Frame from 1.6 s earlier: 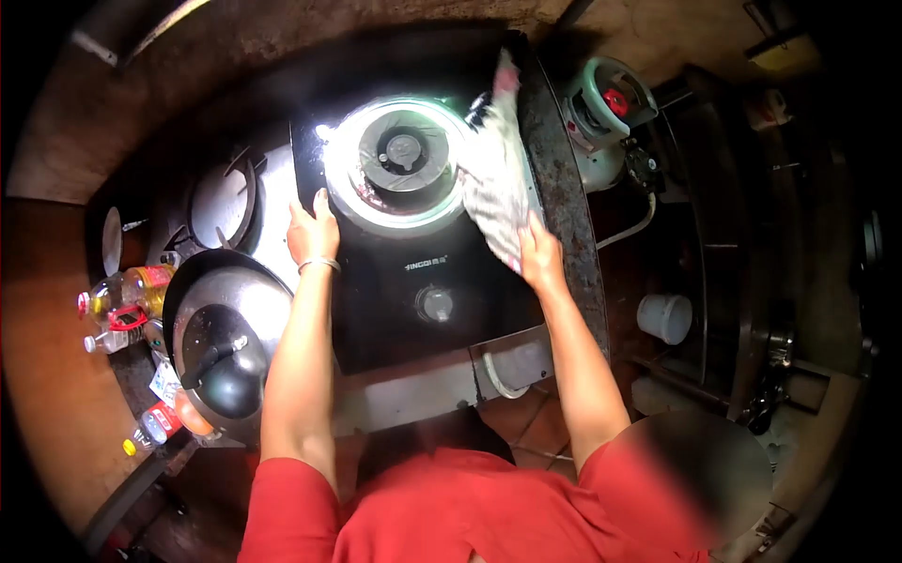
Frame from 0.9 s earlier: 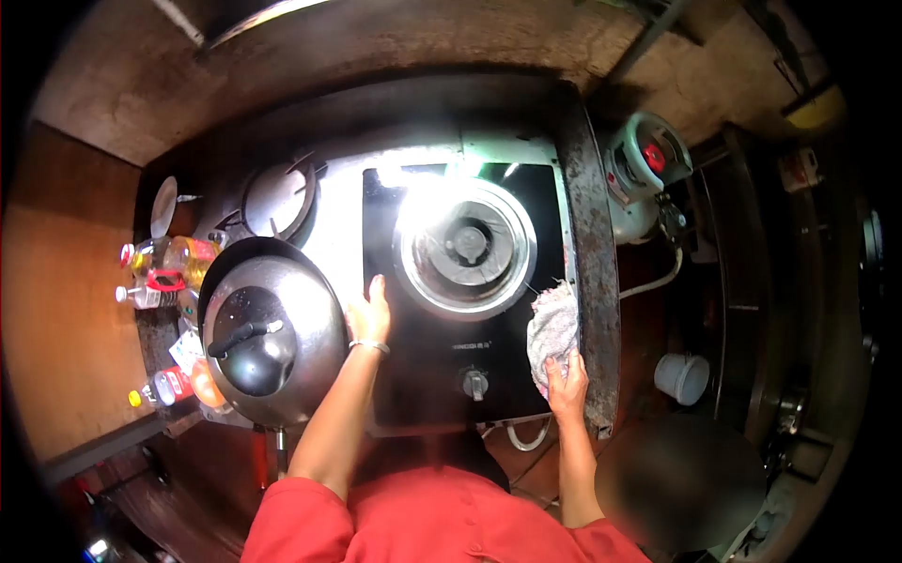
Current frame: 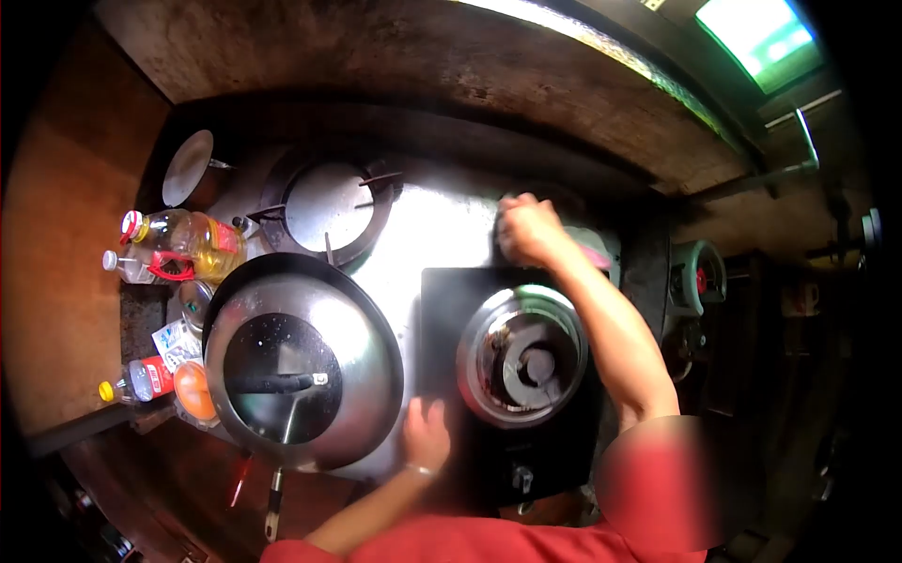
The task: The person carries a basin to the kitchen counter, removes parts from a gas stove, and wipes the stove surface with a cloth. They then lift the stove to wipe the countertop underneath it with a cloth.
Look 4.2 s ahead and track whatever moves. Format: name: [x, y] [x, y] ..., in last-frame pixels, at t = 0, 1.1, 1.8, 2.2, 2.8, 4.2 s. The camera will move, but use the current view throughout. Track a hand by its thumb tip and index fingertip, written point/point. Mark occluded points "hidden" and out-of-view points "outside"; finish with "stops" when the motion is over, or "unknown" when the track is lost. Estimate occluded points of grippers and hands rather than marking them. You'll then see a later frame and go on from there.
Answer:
black single-burner gas stove: [510, 387] [490, 386] [490, 381] [487, 380] [492, 386] [496, 386]
grey and pink cloth: [557, 242] [570, 234] [596, 277] [615, 323] [590, 279] [572, 250]
left hand: [436, 400]/[424, 401] [410, 426]/[396, 425] [413, 422]/[398, 416] [411, 422]/[391, 416] [414, 422]/[399, 419] [421, 419]/[403, 409]
right hand: [511, 241]/[510, 236] [566, 238]/[574, 225] [590, 272]/[598, 245] [594, 326]/[599, 302] [578, 309]/[568, 288] [575, 269]/[572, 241]

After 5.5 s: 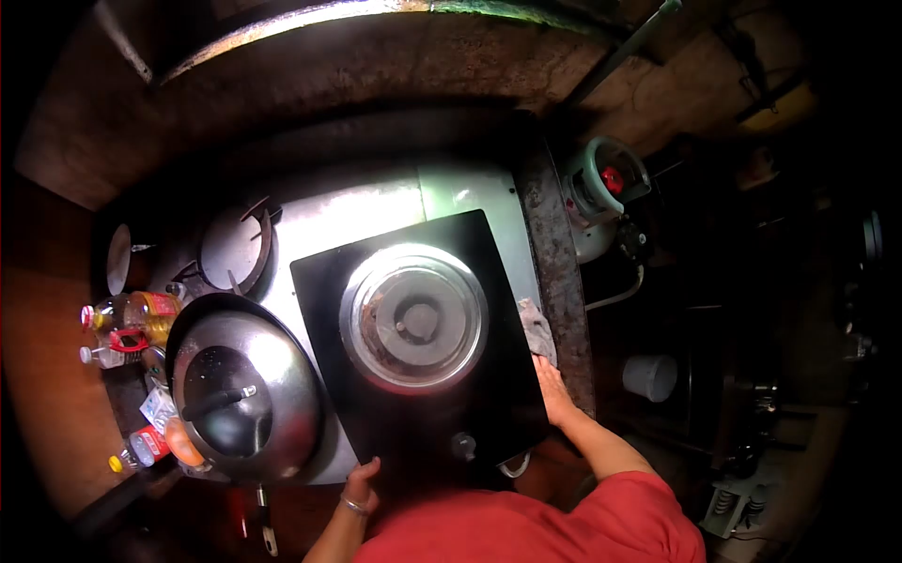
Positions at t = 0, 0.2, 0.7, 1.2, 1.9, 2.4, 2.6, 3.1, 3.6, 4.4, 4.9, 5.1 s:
black single-burner gas stove: [419, 349] [425, 327] [434, 316] [430, 303] [431, 314] [438, 299] [437, 297] [436, 291] [453, 283] [477, 281] stops
grey and pink cloth: [536, 331] [541, 332] [551, 345] [529, 387] [497, 440] hidden hidden hidden [442, 420] [403, 329] [413, 295] [402, 268]
left hand: [376, 460]/[387, 449] [371, 457]/[381, 437] [374, 423]/[393, 410] [440, 419]/[414, 391] [407, 395]/[400, 365] [460, 398]/[423, 369] [463, 399]/[419, 369] [479, 412]/[413, 366] [503, 423]/[434, 364] [526, 424]/[448, 364] stops
right hand: [522, 390]/[524, 361] [524, 388]/[524, 362] [524, 386]/[522, 369] [502, 389]/[503, 377] [516, 405]/[513, 391] [510, 395]/[501, 391] [510, 391]/[500, 388] [486, 427]/[490, 411] [485, 450]/[488, 430] [429, 279]/[431, 255] [423, 277]/[433, 253] [399, 260]/[400, 236]

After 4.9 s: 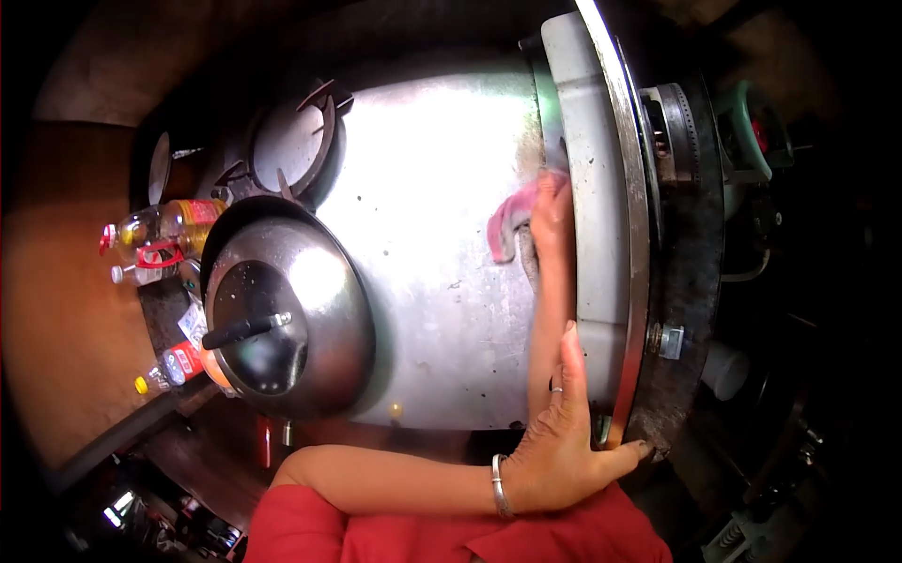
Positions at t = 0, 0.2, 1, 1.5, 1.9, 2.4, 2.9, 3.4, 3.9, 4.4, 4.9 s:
black single-burner gas stove: [617, 225] [616, 216] [613, 195] [613, 216] [610, 220] [610, 213] [620, 210] [609, 206] [610, 160] [603, 127] [610, 138]
grey and pink cloth: [521, 218] [510, 178] [411, 185] [490, 184] [446, 199] [513, 226] [490, 228] [490, 228] [499, 169] [412, 91] [462, 96]
left hand: [639, 443]/[559, 323] [638, 450]/[557, 326] [627, 426]/[560, 304] [630, 418]/[559, 309] [630, 422]/[559, 309] [629, 421]/[563, 304] [629, 426]/[562, 304] [550, 304]/[535, 251] [515, 170]/[487, 134] [456, 80]/[435, 62] [485, 115]/[489, 83]
right hand: [533, 196]/[549, 167] [504, 169]/[508, 138] [389, 185]/[374, 173] [492, 186]/[488, 173] [467, 188]/[465, 157] [519, 218]/[522, 198] [617, 456]/[629, 432] [628, 317]/[608, 215] [642, 316]/[609, 223] [632, 316]/[591, 229] [629, 321]/[596, 249]

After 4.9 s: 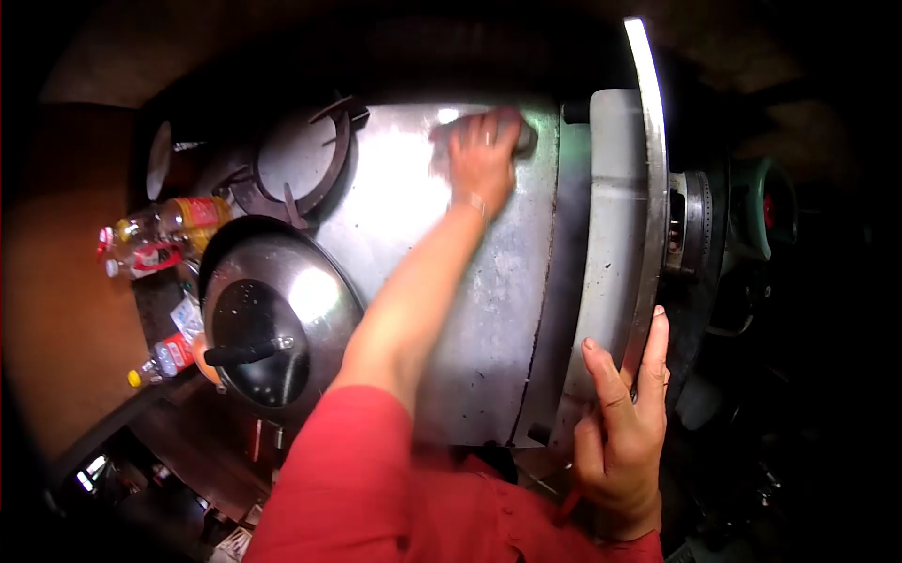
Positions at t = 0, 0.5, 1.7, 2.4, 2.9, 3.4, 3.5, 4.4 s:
black single-burner gas stove: [630, 246] [627, 245] [626, 272] [632, 257] [634, 237] [619, 291] [611, 318] [576, 413]
grey and pink cloth: [486, 137] [514, 313] [437, 237] [484, 254] [427, 121] [406, 210] [434, 260] [509, 370]
left hand: [504, 154]/[514, 123] [528, 332]/[549, 316] [461, 252]/[459, 217] [500, 259]/[507, 229] [471, 94]/[450, 79] [445, 214]/[431, 180] [461, 272]/[461, 240] [531, 378]/[547, 362]

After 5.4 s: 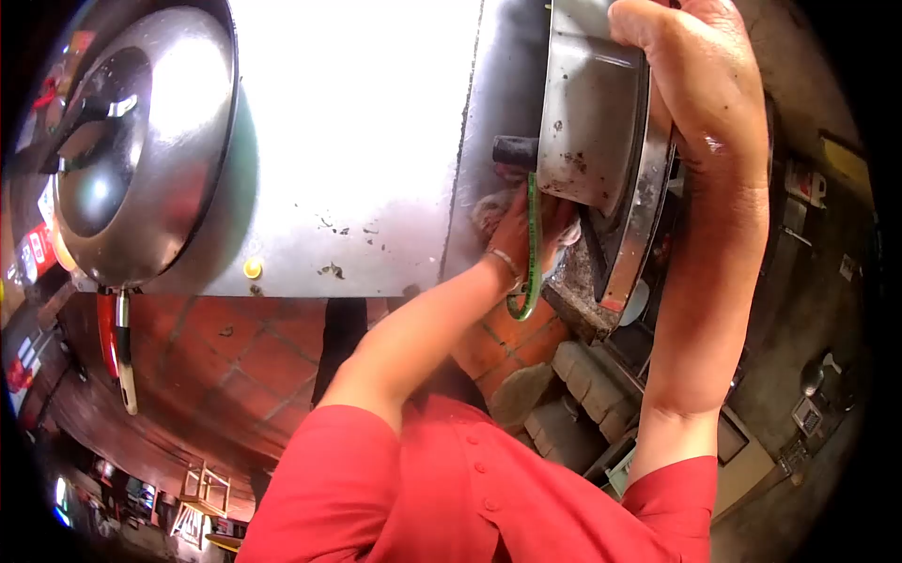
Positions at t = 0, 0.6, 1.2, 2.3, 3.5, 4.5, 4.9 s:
black single-burner gas stove: [603, 127] [595, 91] [604, 48] [486, 52] [525, 70] [486, 14] [471, 14]
grey and pink cloth: [514, 225] [459, 257] [327, 31] [267, 357] [545, 277] [593, 110] [607, 51]
left hand: [563, 232]/[576, 202] [462, 302]/[483, 285] [333, 56]/[338, 39] [272, 362]/[263, 341] [488, 179]/[511, 175] [396, 139]/[447, 134] [389, 146]/[437, 140]
right hand: [644, 49]/outside outside [633, 20]/outside [310, 35]/[315, 1] [506, 270]/[531, 246] [566, 88]/[577, 70] [585, 34]/[602, 12]

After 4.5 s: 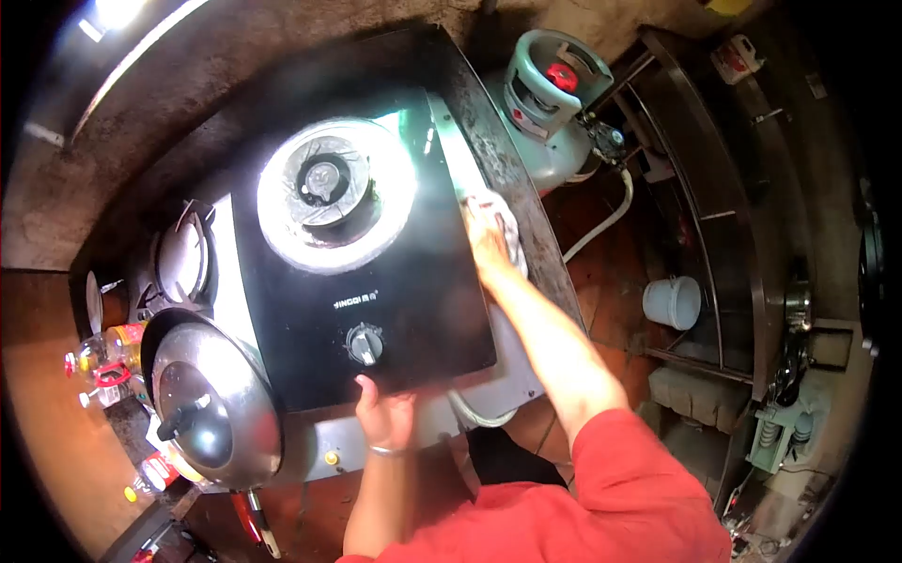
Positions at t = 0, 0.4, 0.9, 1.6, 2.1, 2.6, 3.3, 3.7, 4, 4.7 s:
black single-burner gas stove: [359, 253] [356, 252] [351, 271] [350, 264] [360, 257] [370, 261] [364, 258] [365, 273] [365, 272] [357, 272]
grey and pink cloth: [496, 229] [478, 166] [513, 252] [495, 150] [477, 93] [464, 74] [596, 394] [446, 111] [478, 114] [542, 389]
left hand: [356, 373]/[387, 348] [357, 375]/[387, 350] [364, 372]/[390, 356] [380, 366]/[410, 352] [387, 369]/[422, 355] [397, 368]/[426, 354] [405, 354]/[431, 342] [409, 355]/[434, 358] [417, 354]/[440, 352] [404, 354]/[434, 351]
right hand: [464, 231]/[465, 206] [454, 166]/[452, 136] [494, 268]/[489, 238] [514, 167]/[498, 153] [448, 56]/[456, 27] [474, 87]/[476, 77] [600, 363]/[596, 349] [440, 86]/[429, 74] [484, 156]/[483, 150] [568, 414]/[564, 401]

